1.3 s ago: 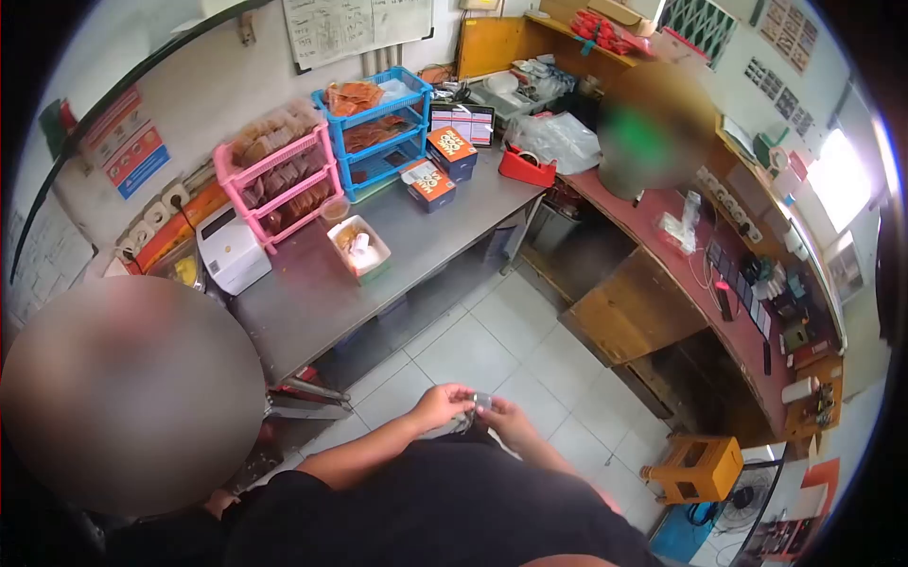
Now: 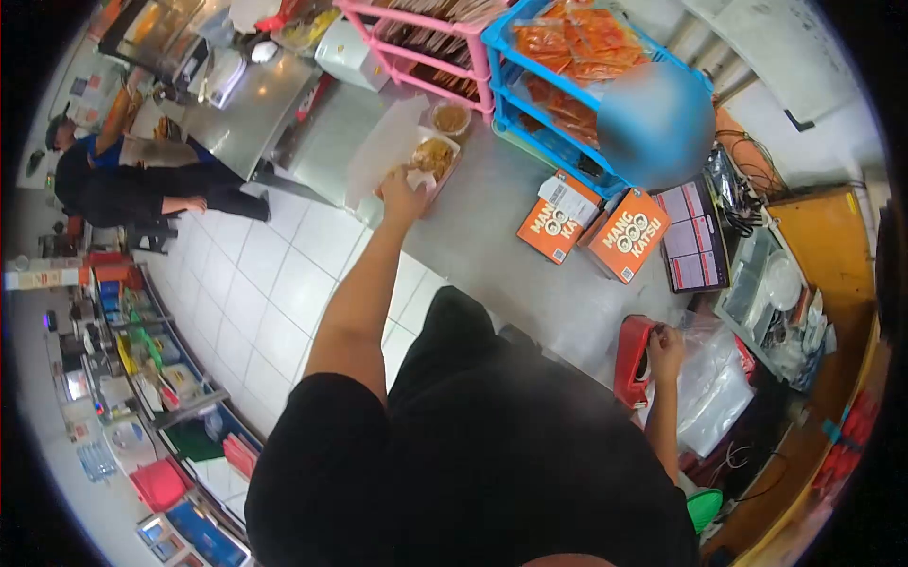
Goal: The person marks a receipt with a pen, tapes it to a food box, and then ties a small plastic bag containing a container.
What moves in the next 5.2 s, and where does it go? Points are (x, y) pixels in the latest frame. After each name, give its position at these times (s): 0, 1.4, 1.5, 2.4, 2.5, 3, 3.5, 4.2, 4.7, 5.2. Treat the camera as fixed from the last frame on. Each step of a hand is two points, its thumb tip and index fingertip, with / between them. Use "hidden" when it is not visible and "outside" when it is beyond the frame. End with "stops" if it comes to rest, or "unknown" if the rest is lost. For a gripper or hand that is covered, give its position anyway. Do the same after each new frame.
white paper receipt: (418, 179) (452, 234) (457, 237) (466, 272) (468, 265) (481, 241) (483, 243) (484, 243) (485, 244) (492, 242)
black pen: hidden (495, 247) (488, 248) (491, 283) (493, 283) (513, 271) (506, 265) (499, 271) (580, 293) (666, 350)
left hand: (421, 187)/(407, 169) (446, 248)/(442, 236) (450, 245)/(448, 239) (457, 254)/(475, 255) (462, 244)/(477, 240) (466, 262)/(477, 240) (465, 260)/(480, 239) unknown
right hand: (656, 334)/(660, 329) (467, 246)/(471, 240) (464, 242)/(467, 236) (471, 284)/(477, 280) (473, 280)/(480, 287) (526, 260)/(508, 276) (495, 257)/(500, 259) (486, 266)/(490, 266) (571, 286)/(570, 286) (656, 338)/(655, 342)

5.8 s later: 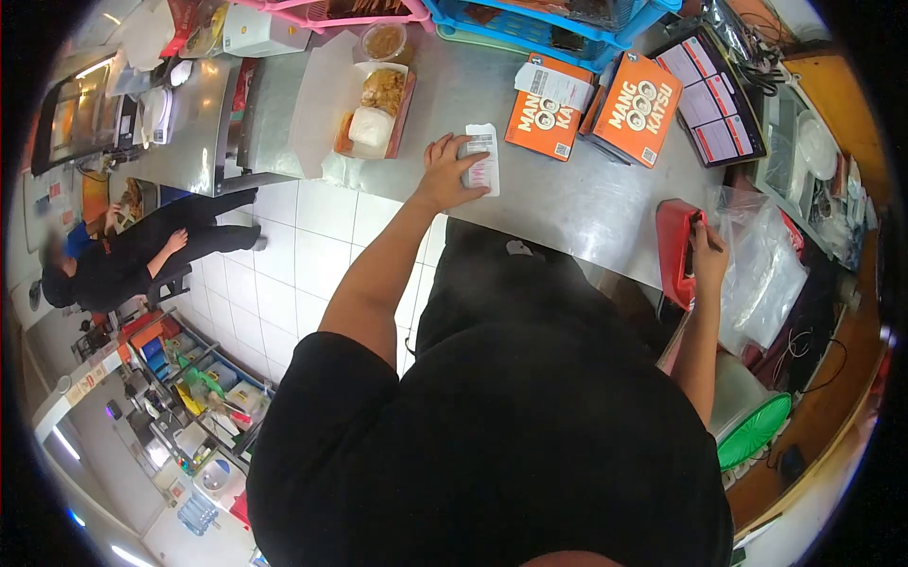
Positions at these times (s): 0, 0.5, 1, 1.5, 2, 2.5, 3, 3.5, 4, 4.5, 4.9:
white paper receipt: (482, 159) (482, 160) (486, 152) (495, 140) stops
red cardboard food box: (376, 111) (376, 111) (376, 111) (376, 111) (376, 111) (371, 111) (347, 131) (312, 150) (315, 159) (347, 162) (342, 162)
left hand: (482, 192)/(485, 159) (481, 191)/(485, 158) (491, 186)/(490, 149) (494, 171)/(497, 135) (486, 172)/(490, 136) (374, 151)/(381, 178) (313, 166)/(310, 161) (280, 175)/(278, 154) (286, 165)/(290, 137) (322, 164)/(315, 134) (294, 130)/(286, 113)
right hand: (698, 223)/(696, 226) (693, 227)/(696, 234) (693, 227)/(697, 233) (694, 225)/(696, 230) (676, 222)/(678, 217) (471, 205)/(475, 203) (439, 195)/(448, 192) (440, 199)/(449, 194) (433, 191)/(440, 187) (444, 182)/(457, 165) (417, 150)/(438, 111)

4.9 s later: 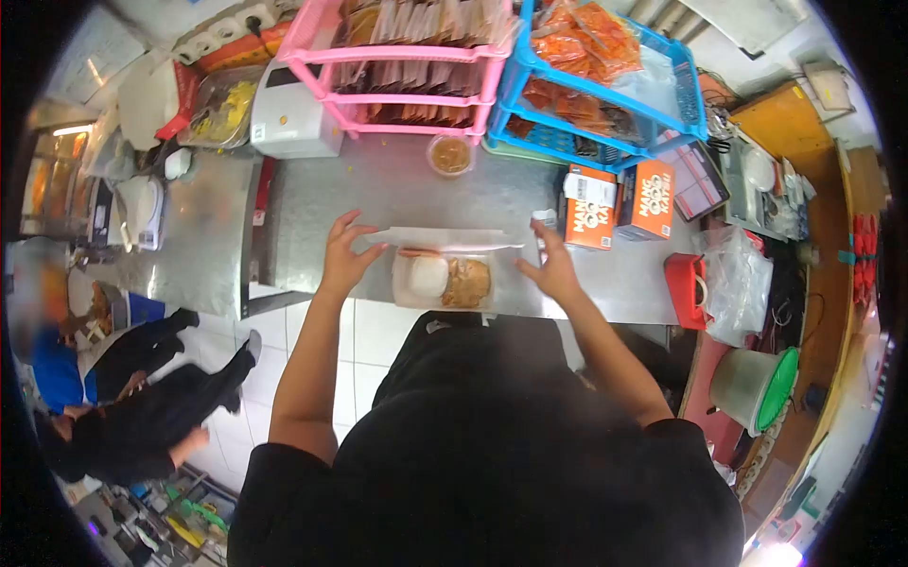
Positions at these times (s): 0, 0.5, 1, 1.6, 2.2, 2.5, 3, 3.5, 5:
white paper receipt: (545, 227) (545, 227) (545, 227) (545, 227) (545, 227) (545, 227) (545, 227) hidden (496, 251)
red cardboard food box: (444, 278) (449, 272) (453, 285) (463, 281) (491, 251) (502, 252) (502, 244) (494, 248) (493, 257)
left hand: (380, 244)/(370, 225) (407, 241)/(410, 225) (431, 305)/(423, 272) (452, 322)/(451, 277) (486, 277)/(486, 249) (498, 276)/(488, 243) (506, 274)/(497, 236) (491, 278)/(500, 249) (495, 268)/(497, 237)
right hand: (518, 260)/(532, 224) (484, 226)/(478, 220) (492, 298)/(491, 257) (495, 312)/(487, 279) (710, 309)/(709, 310) (705, 334)/(702, 339) (537, 265)/(536, 275) (543, 268)/(548, 263) (710, 328)/(710, 326)

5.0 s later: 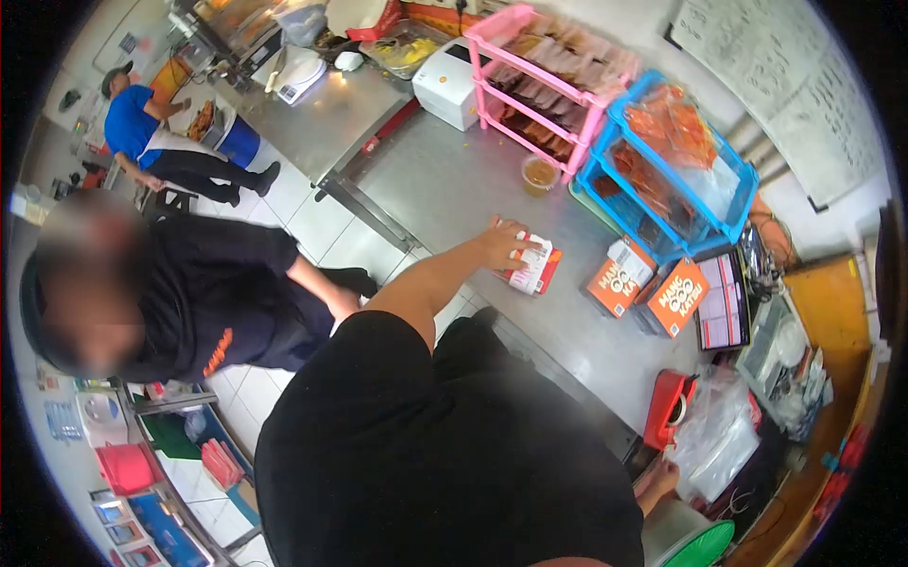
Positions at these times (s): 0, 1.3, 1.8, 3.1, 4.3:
small clear plastic bag: hidden hidden hidden (798, 401) (817, 379)
left hand: (521, 267)/(537, 247) (521, 276)/(542, 249) (539, 281)/(547, 242) (501, 357)/(504, 324) (521, 353)/(511, 332)
right hand: (669, 460)/(669, 459) (578, 310)/(585, 315) (774, 417)/(771, 415) (790, 404)/(791, 401) (812, 390)/(810, 389)

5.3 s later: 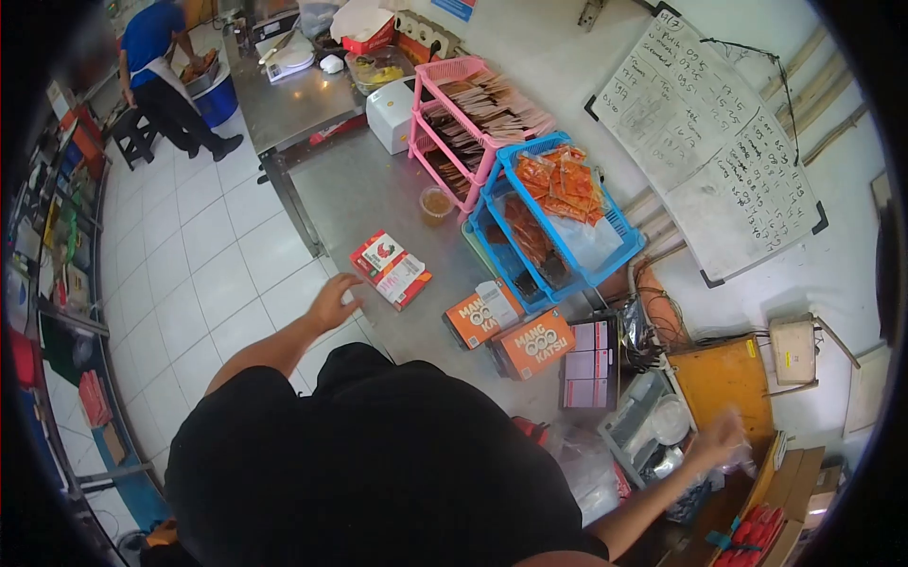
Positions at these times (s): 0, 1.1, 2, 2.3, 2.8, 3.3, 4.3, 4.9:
small clear plastic bag: (735, 454) (349, 224) (343, 201) (340, 200) (341, 203) (305, 200) (317, 210) (310, 215)
left hand: (363, 307)/(362, 283) (338, 240)/(359, 224) (303, 212)/(301, 215) (294, 202)/(299, 208) (300, 185)/(298, 202) (304, 189)/(297, 203) (312, 197)/(319, 200) (310, 188)/(312, 199)
right hand: (723, 425)/(726, 420) (348, 208)/(350, 207) (400, 182)/(395, 188) (407, 189)/(401, 195) (405, 202)/(400, 212) (388, 200)/(403, 202) (324, 198)/(335, 201) (318, 190)/(325, 202)

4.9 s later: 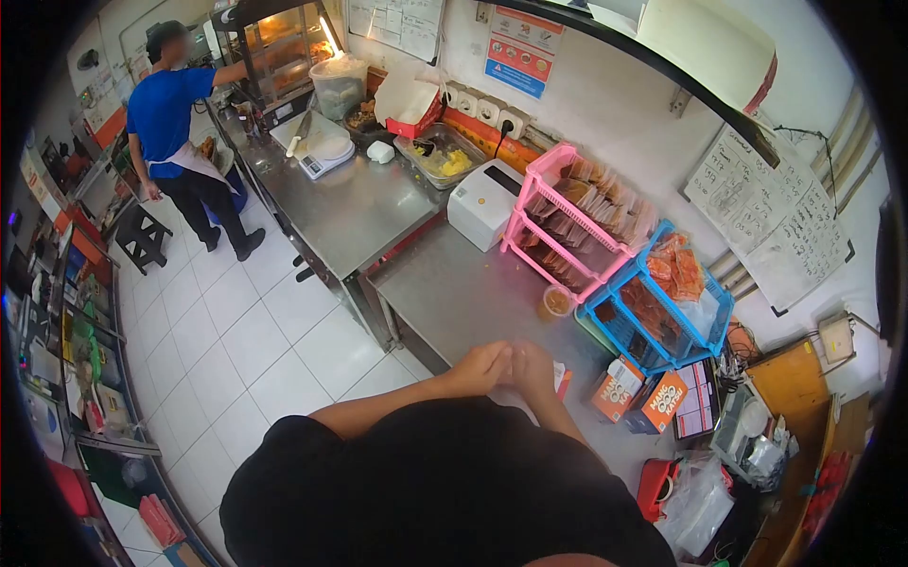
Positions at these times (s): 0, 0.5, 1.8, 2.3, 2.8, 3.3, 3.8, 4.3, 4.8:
small clear plastic bag: (511, 377) (503, 362) (517, 369) (518, 345) (528, 350) (525, 350) (515, 348) (503, 341) (520, 375)
left hand: (508, 352)/(505, 358) (501, 341)/(506, 349) (513, 360)/(511, 339) (522, 366)/(514, 362) (526, 358)/(520, 358) (525, 359)/(518, 359) (520, 359)/(516, 355) (509, 371)/(507, 356) (513, 365)/(509, 361)
right hand: (509, 348)/(513, 355) (499, 336)/(505, 343) (521, 359)/(518, 353) (526, 345)/(526, 339) (531, 347)/(531, 339) (526, 354)/(529, 345) (524, 354)/(523, 341) (503, 362)/(513, 354) (515, 361)/(525, 356)

